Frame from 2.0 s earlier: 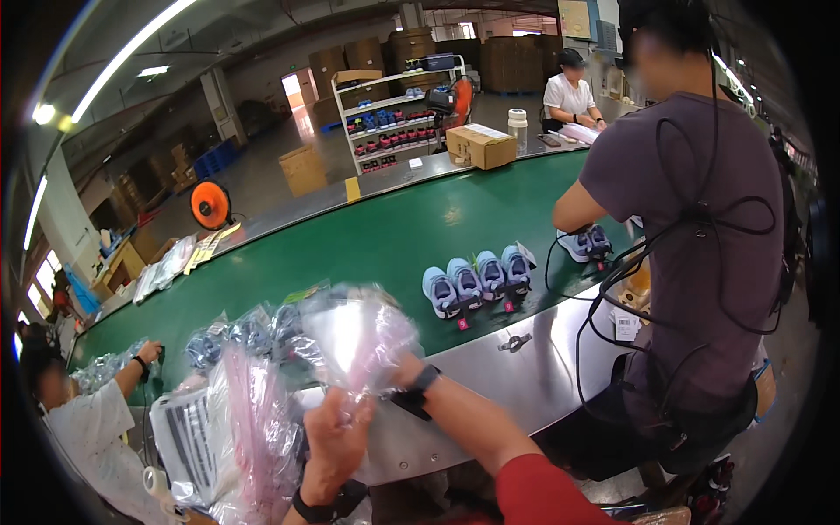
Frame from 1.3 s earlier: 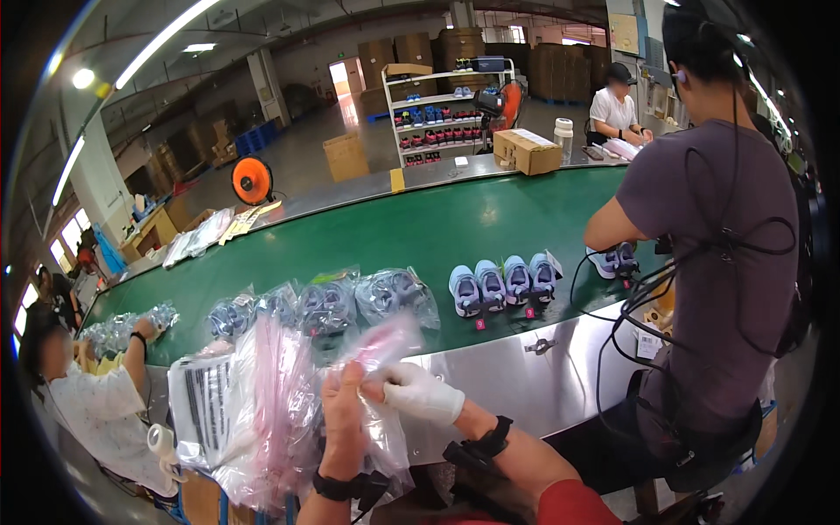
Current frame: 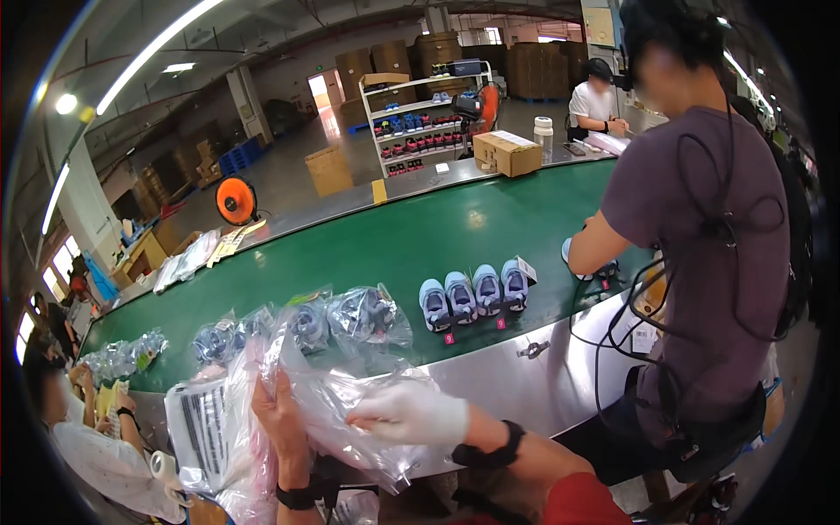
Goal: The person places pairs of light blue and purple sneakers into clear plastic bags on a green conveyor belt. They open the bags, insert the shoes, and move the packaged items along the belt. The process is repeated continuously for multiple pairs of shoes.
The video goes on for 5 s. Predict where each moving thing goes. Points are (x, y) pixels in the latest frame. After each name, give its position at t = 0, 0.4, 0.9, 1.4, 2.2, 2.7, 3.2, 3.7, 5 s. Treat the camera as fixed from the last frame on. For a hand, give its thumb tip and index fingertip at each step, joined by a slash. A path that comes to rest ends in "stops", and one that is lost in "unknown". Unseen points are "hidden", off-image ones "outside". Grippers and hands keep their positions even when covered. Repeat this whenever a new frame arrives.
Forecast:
pair of light blue and purple sneakers: (448, 299) (445, 296) (460, 312) (406, 373) (375, 298) (366, 312) stops
pair of light blue and purple sneakers: (500, 287) (500, 287) (500, 287) (500, 287) (500, 287) (500, 287) (500, 287) (500, 287) (471, 315)
clear plastic bag: (354, 409) (383, 370) (374, 412) (404, 385) (375, 310) (368, 313) stops
clear plastic bag: hidden hidden hidden hidden hidden (364, 391) (354, 419) (385, 405) (400, 406)
left hand: (282, 372)/(292, 376) (317, 375)/(319, 376) (332, 355)/(335, 349) (439, 411)/(437, 404) (372, 398)/(367, 399) (335, 384)/(348, 380) (316, 385)/(319, 379) (376, 435)/(369, 436) (332, 355)/(338, 354)
right hand: (377, 419)/(366, 412) (425, 332)/(442, 317) (529, 321)/(491, 296) (391, 429)/(397, 415) (370, 321)/(373, 307) (371, 402)/(369, 400) (397, 398)/(398, 385) (376, 403)/(375, 397) (523, 324)/(493, 321)

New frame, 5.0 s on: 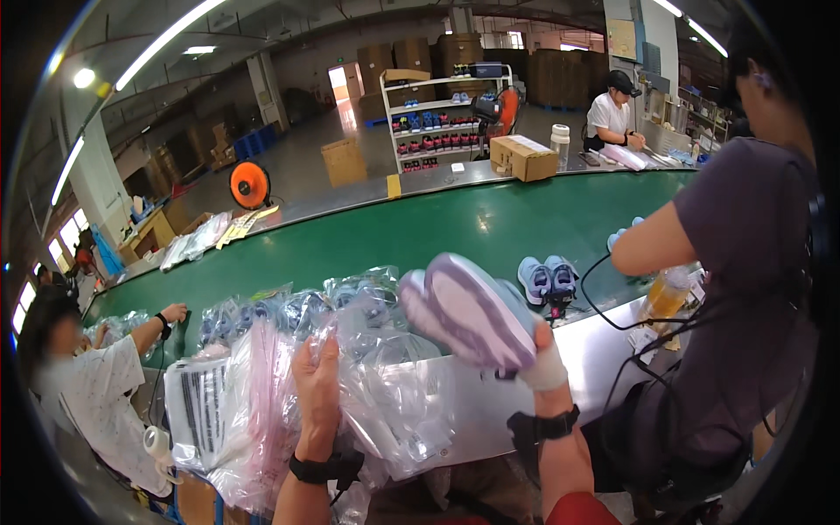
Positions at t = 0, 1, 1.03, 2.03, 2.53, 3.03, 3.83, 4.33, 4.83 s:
pair of light blue and purple sneakers: (469, 312) (410, 357) (406, 359) (408, 286) (335, 301) stops
pair of light blue and purple sneakers: (547, 280) (547, 280) (547, 280) (547, 280) (547, 280) (547, 280) (547, 280) (481, 288) (451, 287)
clear plastic bag: (394, 394) (391, 360) (389, 366) (408, 292) (335, 301) stops
clear plastic bag: hidden hidden hidden (389, 356) (381, 383) (338, 345) (336, 389) (383, 379) (370, 392)
left hand: (332, 342)/(338, 342) (396, 418)/(398, 414) (405, 429)/(409, 426) (390, 369)/(388, 368) (358, 368)/(363, 358) (291, 346)/(292, 334) (279, 348)/(282, 340) (320, 362)/(310, 350) (324, 350)/(327, 343)
right hand: (518, 325)/(490, 321) (377, 406)/(371, 381) (375, 405)/(371, 381) (393, 303)/(397, 288) (379, 384)/(377, 391) (361, 373)/(367, 352) (345, 401)/(333, 393) (460, 316)/(477, 308) (528, 282)/(488, 270)

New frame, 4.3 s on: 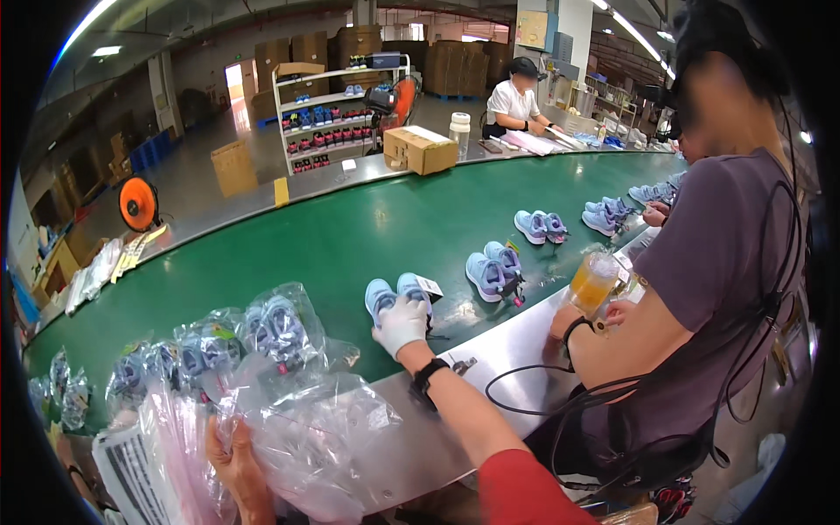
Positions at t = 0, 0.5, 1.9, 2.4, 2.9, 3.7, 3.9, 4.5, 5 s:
pair of light blue and purple sneakers: (398, 299) (371, 317) (328, 302) (271, 330) stops
pair of light blue and purple sneakers: (493, 270) (493, 270) (493, 270) (493, 270) (493, 270) (493, 270) (493, 270) (445, 283) (404, 279)
clear plastic bag: (315, 433) (293, 510) (331, 355) (243, 392) stops
clear plastic bag: hidden hidden hidden (273, 452) (281, 517) (338, 467) (312, 470) (310, 427) (309, 473)
left hand: (238, 425)/(224, 410) (239, 415)/(240, 404) (392, 431)/(385, 422) (264, 424)/(265, 414) (217, 449)/(217, 441) (314, 459)/(305, 463) (237, 422)/(240, 414) (264, 426)/(262, 421) (253, 420)/(259, 414)
right hand: (377, 330)/(394, 318) (462, 295)/(408, 283) (312, 345)/(313, 313) (343, 387)/(339, 391) (361, 419)/(371, 410) (325, 441)/(325, 430) (319, 459)/(302, 454) (441, 316)/(450, 294) (440, 280)/(431, 288)

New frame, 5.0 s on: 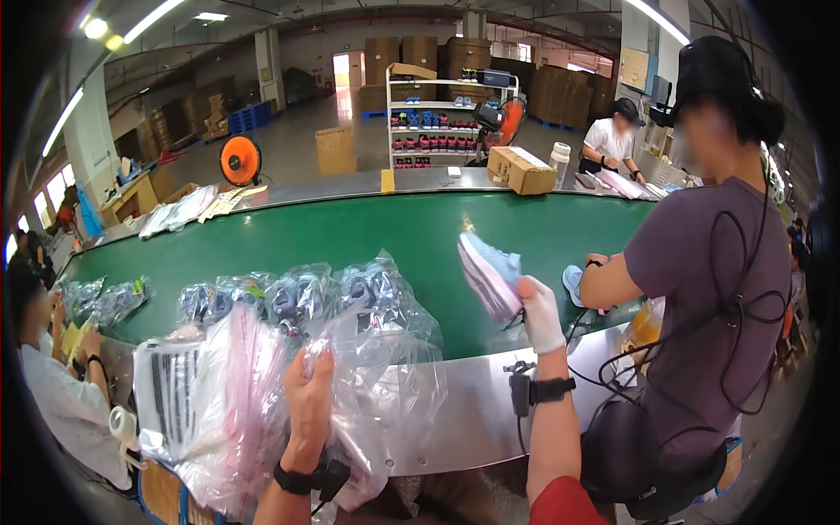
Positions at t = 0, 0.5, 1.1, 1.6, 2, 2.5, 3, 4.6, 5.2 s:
pair of light blue and purple sneakers: (491, 276) (361, 387) (405, 370) (426, 283) (369, 296) stops
clear plastic bag: (381, 391) (368, 385) (387, 390) (424, 289) (369, 298) stops
clear plastic bag: hidden hidden hidden (374, 403) (350, 410) (345, 400) (372, 396) (421, 418) (366, 394)
left hand: (328, 355)/(334, 353) (425, 402)/(413, 396) (393, 446)/(395, 432) (388, 392)/(388, 391) (340, 373)/(346, 366) (288, 383)/(280, 367) (349, 386)/(353, 380) (457, 484)/(458, 481) (313, 359)/(314, 361)
right hand: (520, 284)/(510, 291) (382, 419)/(386, 406) (386, 381)/(394, 360) (405, 301)/(419, 286) (374, 399)/(382, 377) (379, 400)/(371, 406) (380, 401)/(369, 381) (385, 416)/(376, 398) (360, 401)/(357, 378)

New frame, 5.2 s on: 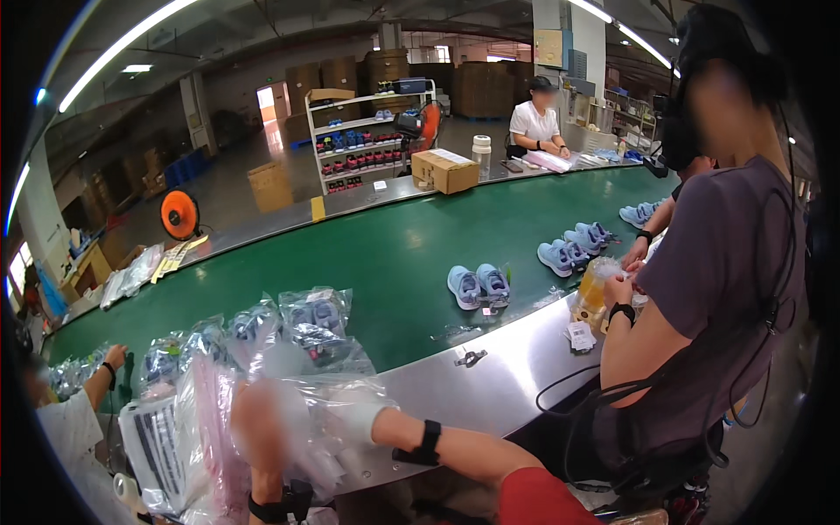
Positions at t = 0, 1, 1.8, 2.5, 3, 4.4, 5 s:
pair of light blue and purple sneakers: (478, 285) (396, 276) (367, 427) (304, 307) stops
clear plastic bag: (328, 413) (324, 386) (351, 424) (306, 309) stops
clear plastic bag: hidden hidden hidden (310, 425) (308, 425) (347, 401) (360, 400)
left hand: (268, 388)/(271, 391) (280, 385)/(275, 379) (421, 446)/(423, 439) (290, 411)/(290, 402) (258, 407)/(256, 395) (333, 427)/(331, 430) (327, 422)/(331, 414)
right hand: (325, 421)/(318, 400) (476, 284)/(443, 281) (353, 435)/(353, 422) (347, 361)/(354, 360) (359, 416)/(369, 425) (356, 422)/(352, 415) (435, 381)/(427, 387)

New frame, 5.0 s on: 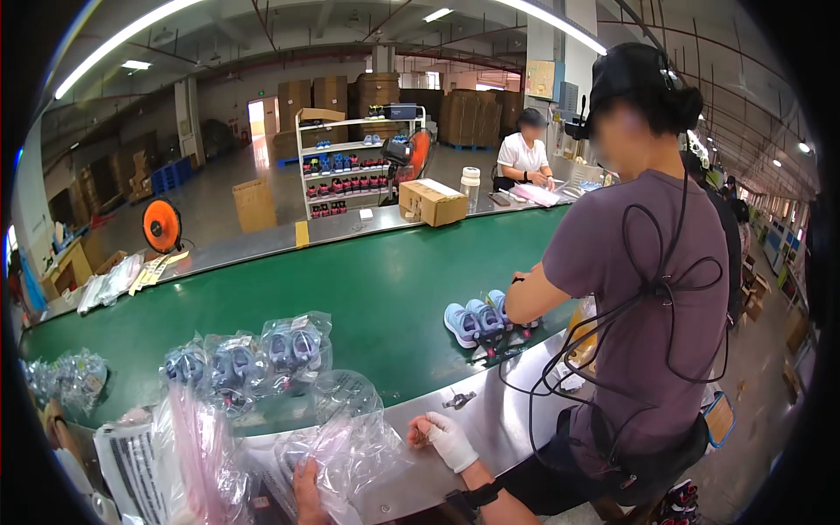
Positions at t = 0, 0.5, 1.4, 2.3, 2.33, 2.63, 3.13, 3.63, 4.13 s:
pair of light blue and purple sneakers: (471, 322) (471, 322) (471, 322) (403, 412) (383, 421) (342, 397) (365, 408) (327, 345) (330, 353)
clear plastic bag: (341, 440) (346, 440) (355, 442) (332, 438) (333, 447) (343, 397) (372, 412) (338, 356) (336, 358)
right hand: (420, 423)/(412, 428) (425, 424)/(418, 427) (426, 349)/(434, 344) (450, 399)/(425, 385) (423, 428)/(410, 414) (364, 449)/(365, 434) (350, 409)/(362, 398) (321, 381)/(325, 370) (377, 432)/(376, 440)

